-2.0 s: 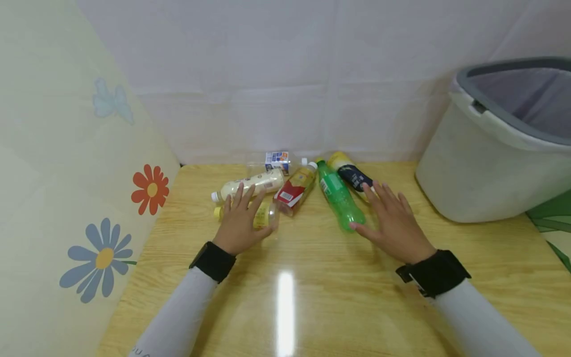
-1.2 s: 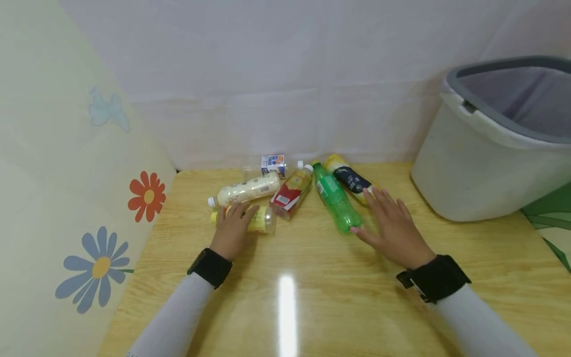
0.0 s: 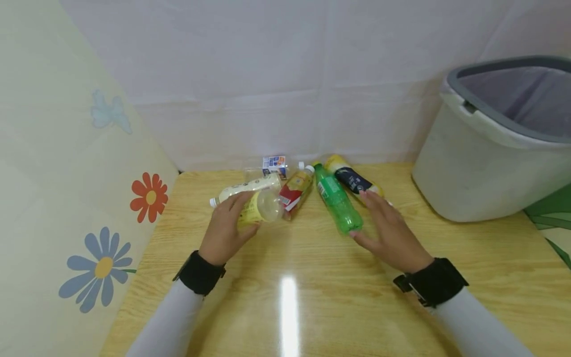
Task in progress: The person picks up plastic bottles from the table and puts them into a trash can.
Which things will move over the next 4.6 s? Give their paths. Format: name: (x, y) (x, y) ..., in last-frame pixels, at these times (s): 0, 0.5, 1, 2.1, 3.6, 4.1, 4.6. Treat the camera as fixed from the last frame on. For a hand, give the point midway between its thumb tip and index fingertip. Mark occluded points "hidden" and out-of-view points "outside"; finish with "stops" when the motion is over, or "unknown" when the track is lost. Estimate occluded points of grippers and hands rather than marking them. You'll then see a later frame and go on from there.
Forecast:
clear bottle with yellow label and yellow cap: (256, 207) (306, 225) (336, 249) (377, 219) hidden hidden hidden
left hand: (269, 211) (316, 229) (340, 251) (295, 203) (260, 192) (256, 191) unknown
right hand: (368, 214) (342, 233) (342, 247) (380, 223) unknown

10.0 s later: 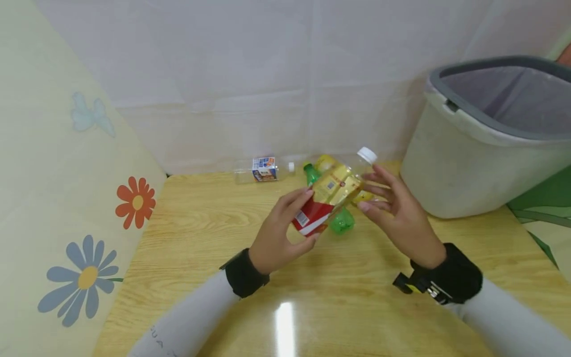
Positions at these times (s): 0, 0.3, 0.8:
bottle with red and gold label: (328, 196) (338, 210) (338, 214)
left hand: (326, 214) (335, 230) (334, 235)
right hand: (381, 184) (369, 194) (366, 197)

